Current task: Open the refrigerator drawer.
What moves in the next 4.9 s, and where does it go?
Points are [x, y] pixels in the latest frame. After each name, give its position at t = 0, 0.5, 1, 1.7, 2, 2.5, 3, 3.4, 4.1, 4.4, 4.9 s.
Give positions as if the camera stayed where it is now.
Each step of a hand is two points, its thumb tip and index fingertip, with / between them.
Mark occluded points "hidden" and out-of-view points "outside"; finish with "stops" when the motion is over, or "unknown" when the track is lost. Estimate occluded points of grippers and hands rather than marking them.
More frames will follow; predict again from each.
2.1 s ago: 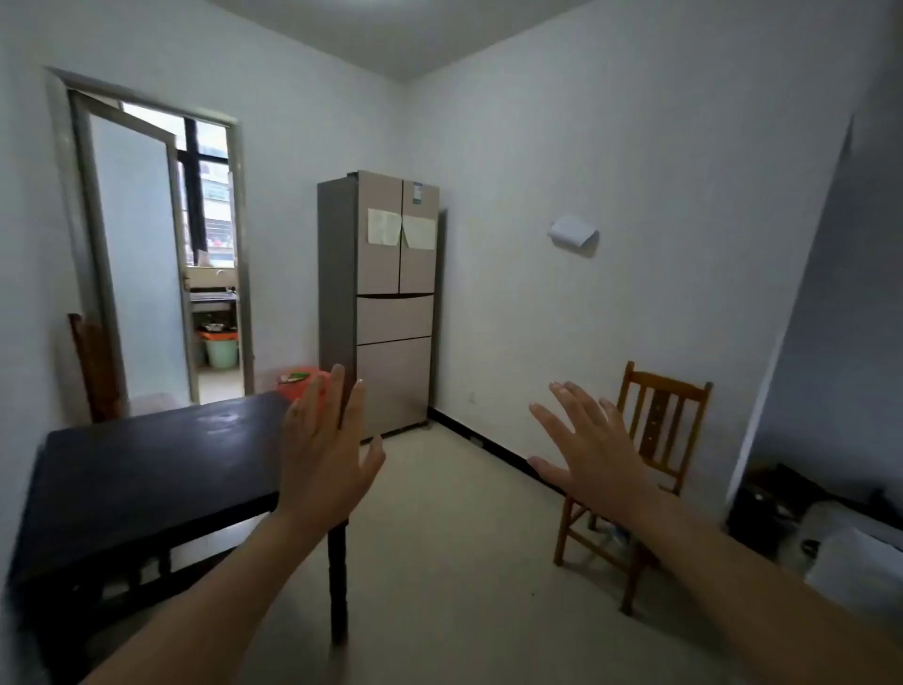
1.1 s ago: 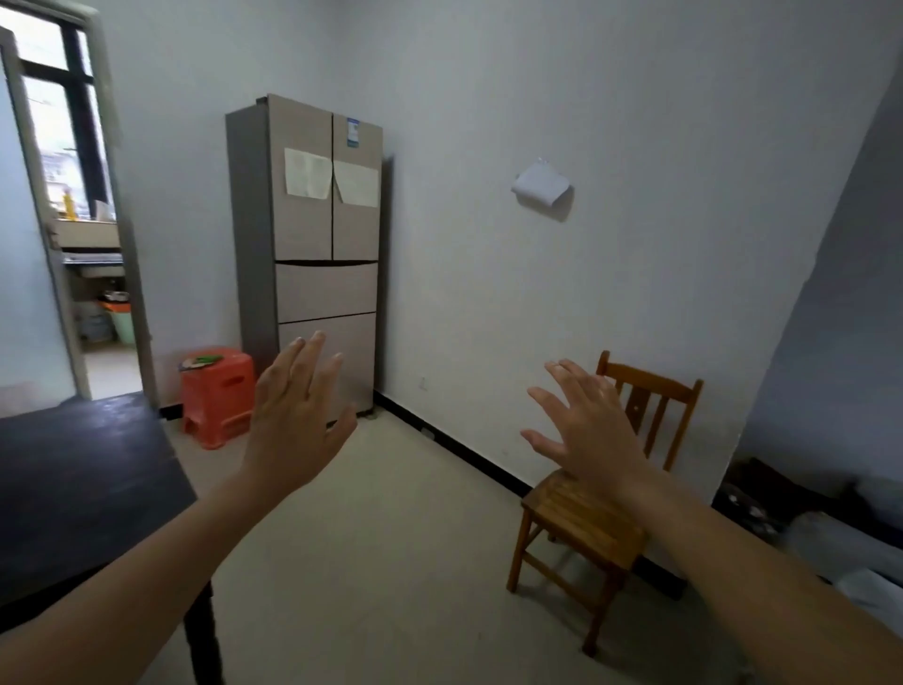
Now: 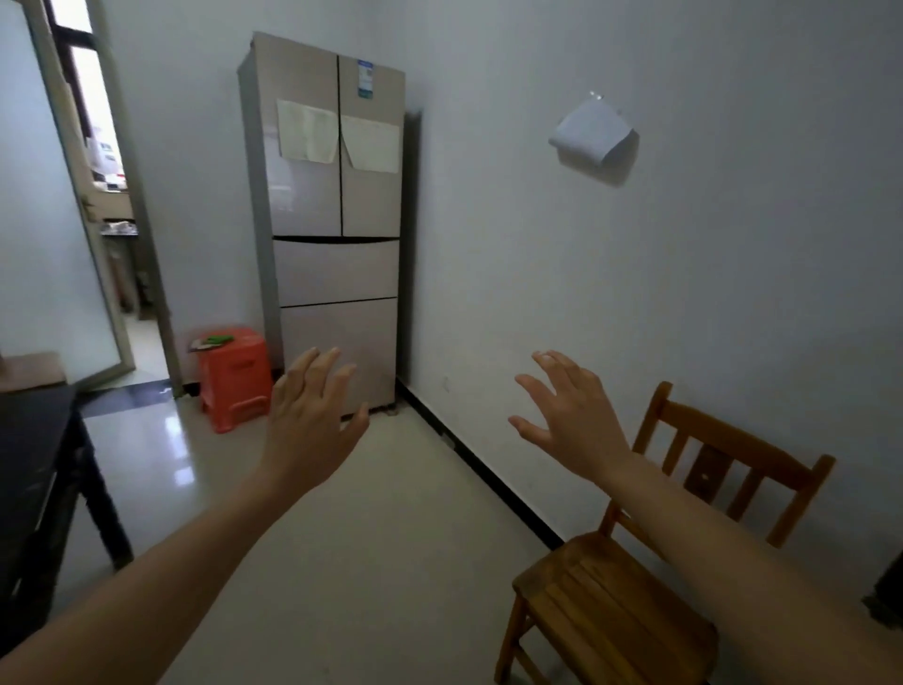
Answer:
left hand: [360, 402]/[346, 373] [348, 331]/[332, 320] [368, 295]/[355, 288] [334, 276]/[322, 275] [307, 258]/[294, 259] [290, 249]/[278, 251] [271, 244]/[257, 246] [249, 242]/[241, 239] [265, 251]/[260, 247] [276, 254]/[275, 249] [276, 252]/[279, 250]
right hand: [513, 416]/[525, 376] [468, 343]/[470, 314] [451, 296]/[455, 278] [395, 285]/[394, 260] [369, 264]/[370, 250] [343, 256]/[343, 244] [313, 261]/[313, 247] [296, 255]/[295, 242] stops

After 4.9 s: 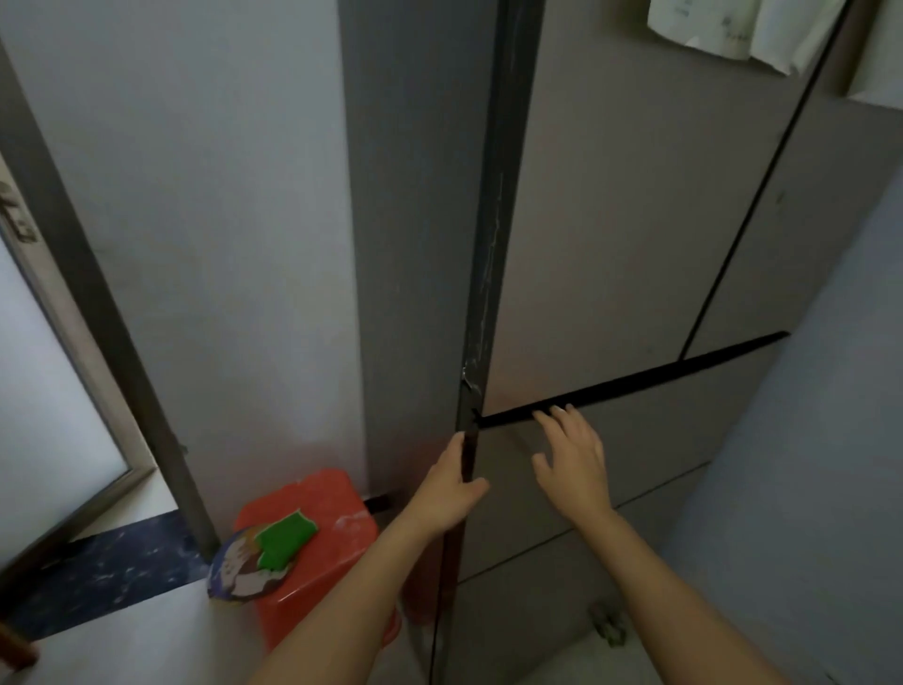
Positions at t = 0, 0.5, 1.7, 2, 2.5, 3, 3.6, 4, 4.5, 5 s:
beige refrigerator compartment door: [624, 452] [634, 456] [804, 544] [804, 542] [809, 509] [794, 498] [835, 518] [771, 454] stops
left hand: [494, 480]/[485, 439] [520, 526]/[511, 470] outside outside outside outside [900, 518]/[864, 460] [761, 593]/[706, 551] [623, 524]/[585, 511] [569, 488]/[578, 485]
right hand: [541, 447]/[538, 404] [590, 472]/[572, 427] outside outside outside outside outside [881, 538]/[844, 518] [728, 514]/[714, 469] [684, 449]/[673, 419]

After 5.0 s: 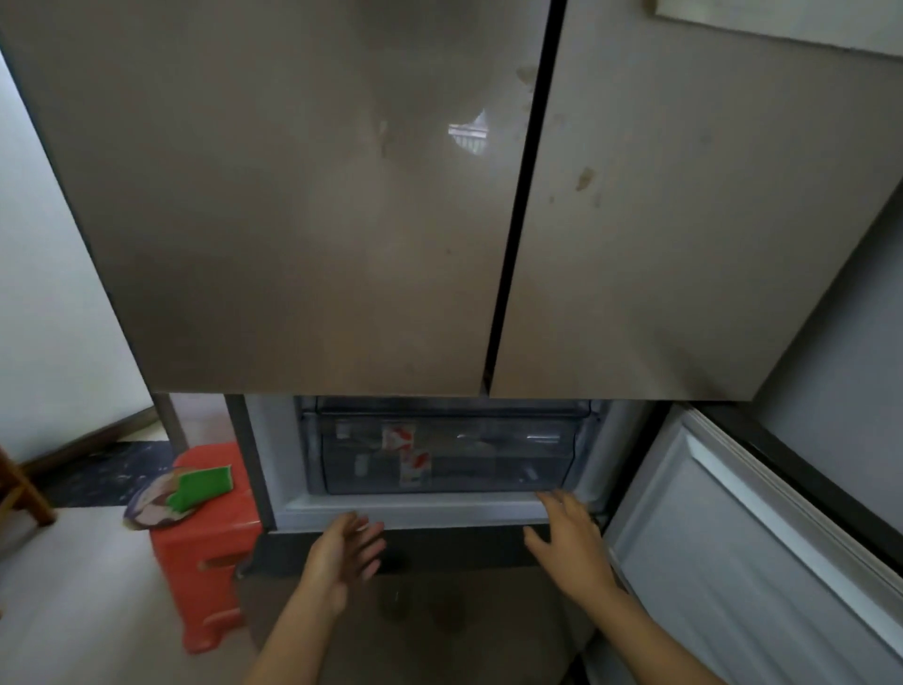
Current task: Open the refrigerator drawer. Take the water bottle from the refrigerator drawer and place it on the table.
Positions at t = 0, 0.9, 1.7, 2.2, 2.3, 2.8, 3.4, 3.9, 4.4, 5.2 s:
clear plastic refrigerator drawer: [449, 452] [455, 452] [458, 500] [464, 581] [468, 595] [474, 600] [456, 588] stops
water bottle with blue label: hidden hidden [391, 564] [391, 564] [391, 564] [391, 564] [391, 564] [386, 532] [386, 523] [390, 492]
water bottle with red and white label: hidden hidden [526, 512] [526, 512] [526, 512] [526, 512] [526, 512] [536, 556] [551, 574] [535, 524]
left hand: [357, 518]/[375, 520] [372, 450]/[367, 426] [351, 568]/[339, 520] outside/[321, 649] outside/[318, 668] outside/[335, 670] [310, 669]/[314, 628] [381, 557]/[398, 504] [411, 573]/[441, 502] [422, 520]/[398, 447]
right hand: [524, 522]/[533, 480] [536, 403]/[533, 413] [561, 542]/[573, 535] [598, 676]/[606, 639] outside/[611, 653] [616, 679]/[619, 665] [565, 602]/[555, 613] [510, 576]/[505, 503] [520, 585]/[514, 505] [513, 553]/[549, 488]

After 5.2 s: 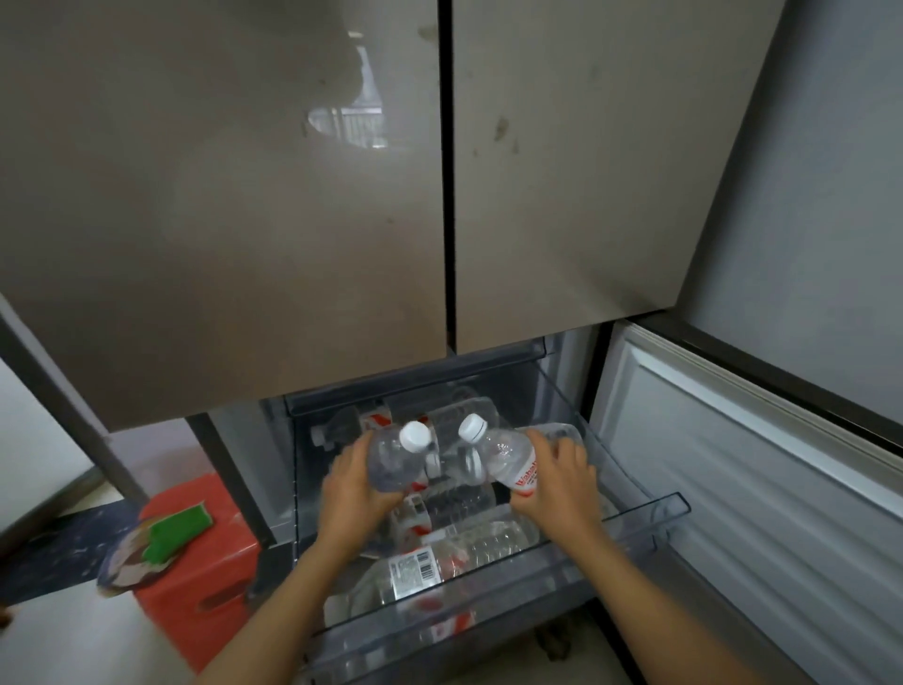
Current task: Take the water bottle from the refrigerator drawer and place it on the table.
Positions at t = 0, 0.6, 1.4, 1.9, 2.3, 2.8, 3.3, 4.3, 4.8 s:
water bottle with blue label: [384, 466] [284, 508] outside hidden hidden hidden hidden hidden hidden
water bottle with red and white label: [519, 463] [500, 438] [149, 597] outside outside hidden hidden hidden hidden
left hand: [420, 484]/[379, 425] [324, 484]/[236, 447] outside unknown
right hand: [508, 489]/[526, 424] [477, 474]/[505, 398] outside/[76, 534] outside outside unknown

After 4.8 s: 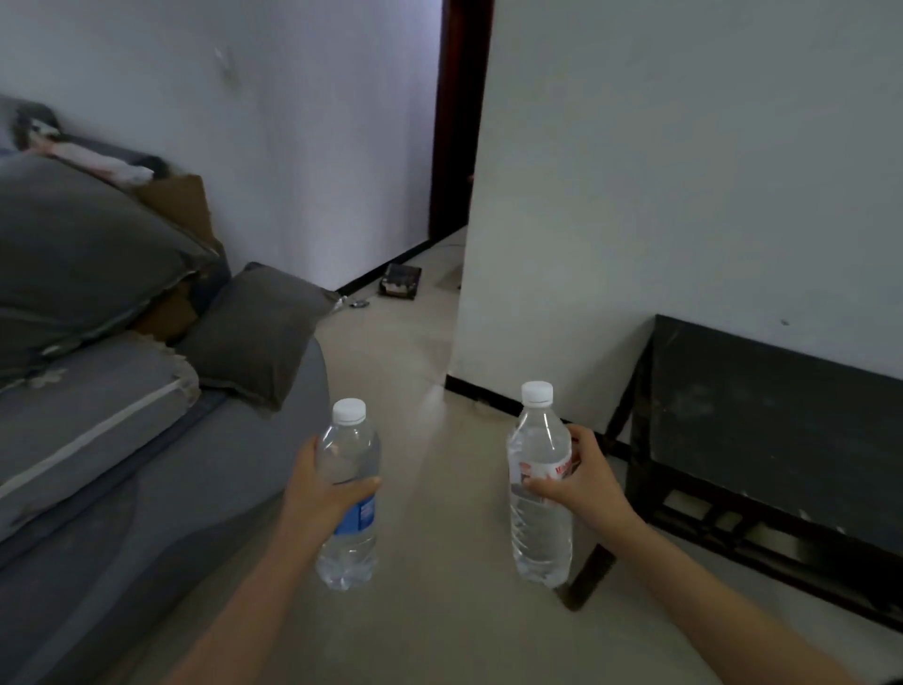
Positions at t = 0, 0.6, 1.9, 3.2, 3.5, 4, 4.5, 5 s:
water bottle with blue label: [347, 499] [361, 360] [527, 253] [678, 282] [700, 291] [718, 293] stops
water bottle with red and white label: [540, 484] [501, 368] [610, 295] [738, 342] [750, 347] [768, 331] [758, 312] [744, 306]
left hand: [383, 486]/[347, 445] [384, 349]/[358, 334] [540, 249]/[532, 245] [693, 284]/[689, 277] [712, 296]/[709, 282] [728, 299]/[721, 286] [728, 304]/[720, 292] [726, 301]/[713, 289]
right hand: [518, 485]/[550, 431] [484, 358]/[509, 327] [595, 281]/[629, 271] [726, 322]/[765, 324] [740, 327]/[777, 330] [757, 313]/[793, 315] [749, 296]/[778, 299] [736, 290]/[761, 298]

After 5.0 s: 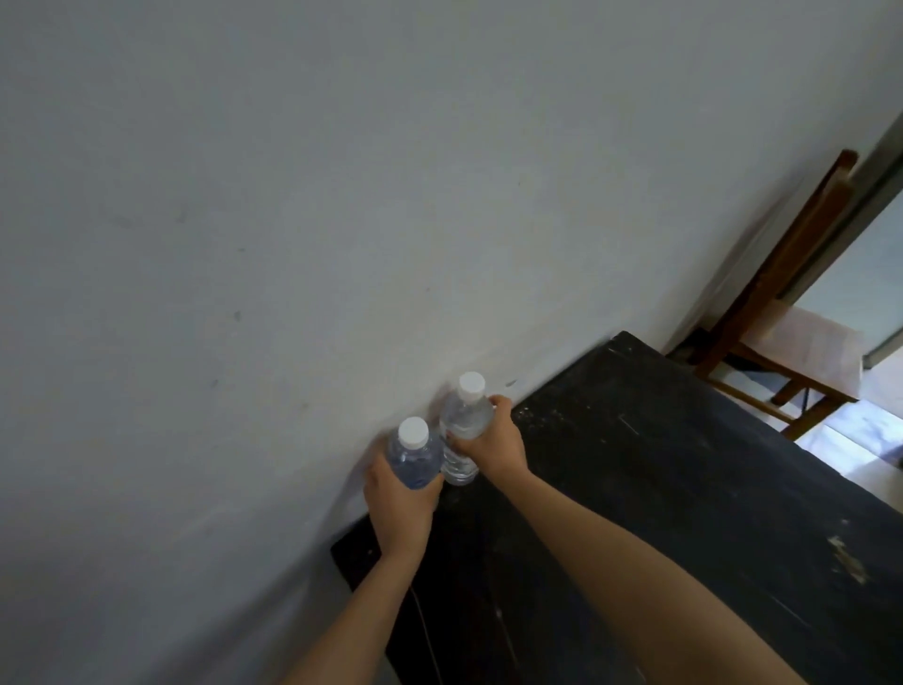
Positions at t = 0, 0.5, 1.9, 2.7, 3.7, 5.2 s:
water bottle with blue label: [415, 466] [414, 465] [398, 489] [398, 489] hidden hidden
left hand: [445, 471]/[392, 442] [444, 475]/[387, 448] [294, 535]/[300, 506] outside unknown
right hand: [440, 429]/[483, 404] [480, 470]/[514, 424] [436, 594]/[466, 551] unknown

